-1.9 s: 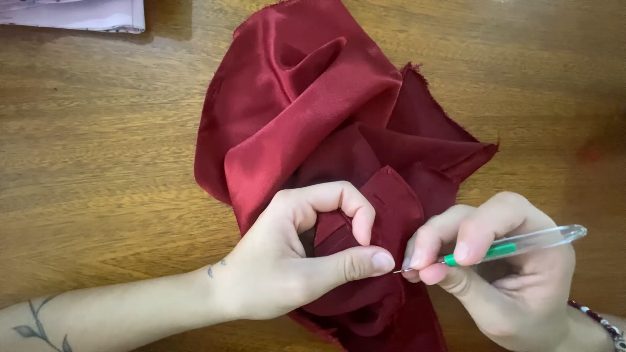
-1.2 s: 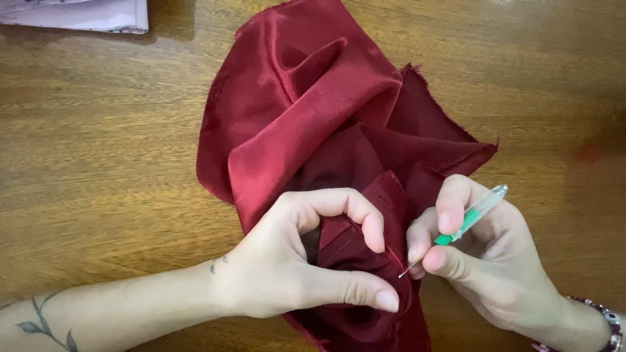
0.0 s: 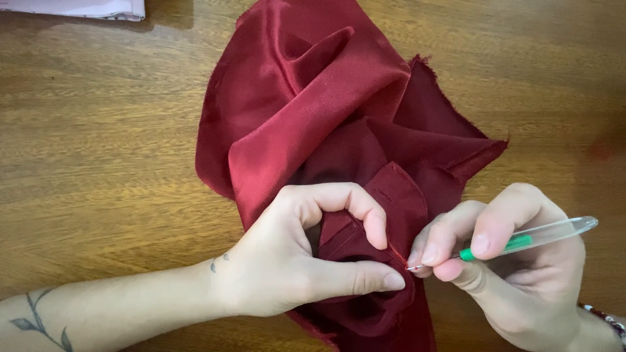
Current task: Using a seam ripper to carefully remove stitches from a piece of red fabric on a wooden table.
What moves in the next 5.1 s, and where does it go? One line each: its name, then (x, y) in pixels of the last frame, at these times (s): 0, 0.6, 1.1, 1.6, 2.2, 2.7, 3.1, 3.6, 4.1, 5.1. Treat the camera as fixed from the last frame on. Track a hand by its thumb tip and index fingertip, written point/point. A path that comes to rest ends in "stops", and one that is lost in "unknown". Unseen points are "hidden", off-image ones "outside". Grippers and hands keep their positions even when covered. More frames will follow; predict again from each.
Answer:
green and clear seam ripper: (501, 245) (468, 229) (488, 218) (484, 223) (461, 222) (515, 195) (524, 260) (515, 261) (512, 263) (459, 222)
left hand: (398, 282)/(378, 249) (401, 288)/(383, 251) (399, 277)/(378, 245) (399, 279)/(380, 247) (399, 280)/(380, 248) (398, 272)/(374, 242) (397, 263)/(380, 241) (396, 262)/(382, 242) (397, 263)/(382, 241) (399, 269)/(389, 246)
right hand: (448, 270)/(486, 253) (439, 264)/(465, 238) (458, 250)/(482, 227) (449, 252)/(476, 230) (448, 253)/(457, 225) (498, 219)/(507, 201) (469, 275)/(509, 261) (463, 276)/(497, 261) (455, 274)/(487, 264) (440, 252)/(455, 227)

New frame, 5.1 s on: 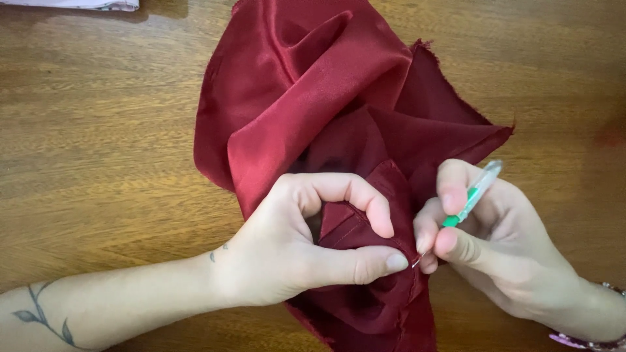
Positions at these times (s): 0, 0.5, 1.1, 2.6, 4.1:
red satin fabric: (335, 142) (334, 143) (334, 143) (331, 140) (355, 145)
green and clear seam ripper: (461, 212) (471, 205) (476, 210) (598, 232) outside
left hand: (399, 261)/(388, 238) (398, 258)/(383, 237) (398, 256)/(380, 237) (393, 250)/(367, 231) (404, 267)/(383, 241)
right hand: (441, 243)/(457, 217) (448, 232)/(466, 209) (447, 239)/(471, 217) (505, 248)/(556, 250) (610, 125)/outside

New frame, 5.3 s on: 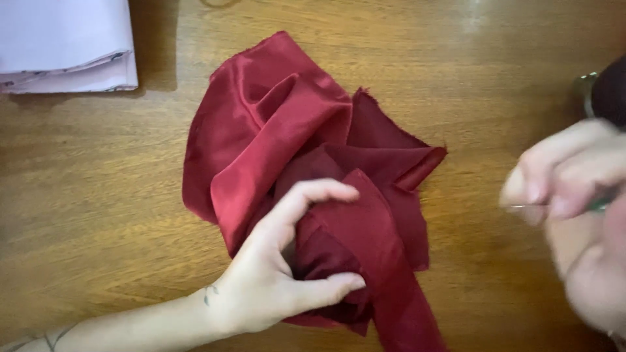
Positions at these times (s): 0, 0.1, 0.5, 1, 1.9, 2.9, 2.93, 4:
red satin fabric: (308, 179) (305, 177) (299, 176) stops
green and clear seam ripper: (592, 205) (555, 222) (505, 233) (445, 259) (439, 269) (443, 270) (443, 270) (420, 251)
left hand: (360, 281)/(352, 198) (365, 303)/(366, 229) (360, 299)/(355, 222) (349, 282)/(347, 223) (351, 288)/(321, 241) (352, 286)/(312, 244) (352, 287)/(312, 244) (349, 287)/(309, 235)
right hand: outside/(560, 207) (578, 227)/(514, 233) (459, 256)/(477, 245) (415, 274)/(429, 260) (402, 284)/(426, 270) (409, 286)/(437, 266) (408, 285)/(436, 266) (396, 276)/(417, 255)

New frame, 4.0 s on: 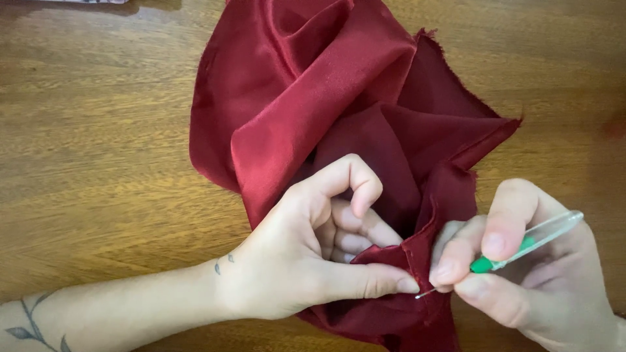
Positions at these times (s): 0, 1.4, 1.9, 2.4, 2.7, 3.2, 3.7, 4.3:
green and clear seam ripper: (502, 253) (527, 294) (520, 309) (511, 266) (483, 239) (510, 225) (568, 300) (487, 274)
left hand: (405, 291)/(355, 220) (408, 290)/(348, 222) (408, 289)/(342, 225) (406, 291)/(345, 226) (411, 291)/(346, 233) (411, 291)/(344, 247) stops
right hand: (463, 281)/(496, 258) (472, 292)/(531, 295) (474, 316)/(511, 310) (458, 281)/(497, 268) (452, 263)/(483, 243) (480, 247)/(504, 221) (497, 296)/(508, 290) (446, 267)/(444, 267)

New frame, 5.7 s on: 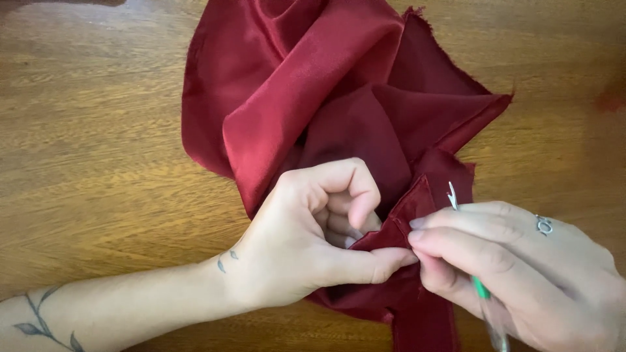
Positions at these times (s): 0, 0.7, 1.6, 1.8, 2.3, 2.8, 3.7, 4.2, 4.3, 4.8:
red satin fabric: (331, 126) (338, 126) (359, 121) (345, 120) (340, 121) stops
green and clear seam ripper: (478, 280) outside outside (578, 216) (523, 240) (518, 262) (516, 273) (515, 276) (514, 275) (500, 255)
left hand: (409, 262)/(343, 226) (408, 258)/(376, 230) (413, 258)/(400, 219) (405, 252)/(397, 222) (410, 269)/(402, 242) (408, 269)/(401, 251) (408, 268)/(404, 252) (409, 269)/(405, 252) (406, 269)/(404, 250) (404, 271)/(400, 251)
right hand: (423, 241)/(422, 232) (625, 92)/(586, 113) outside (536, 257)/(584, 232) (491, 267)/(519, 249) (473, 279)/(533, 249) (493, 302)/(525, 275) (515, 304)/(528, 277) (556, 292)/(527, 282) (462, 273)/(515, 247)

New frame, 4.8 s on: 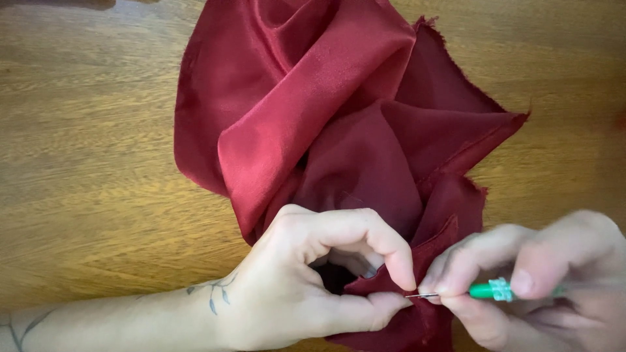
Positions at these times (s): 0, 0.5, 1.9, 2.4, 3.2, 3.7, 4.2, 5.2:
red satin fabric: (336, 141) (335, 141) (352, 143) (373, 145) (381, 149) (385, 152) (363, 148) (358, 143)
green and clear seam ripper: (512, 290) (523, 284) outside outside outside outside outside (565, 316)
left hand: (407, 305)/(404, 285) (407, 304)/(404, 279) (427, 300)/(438, 285) (423, 294)/(421, 292) (422, 290)/(420, 270) (429, 292)/(430, 266) (438, 318)/(420, 261) (429, 321)/(373, 259)
right hand: (468, 305)/(530, 286) (480, 304)/(539, 278) (574, 157)/(567, 165) outside outside outside (576, 304)/outside (486, 309)/(555, 309)

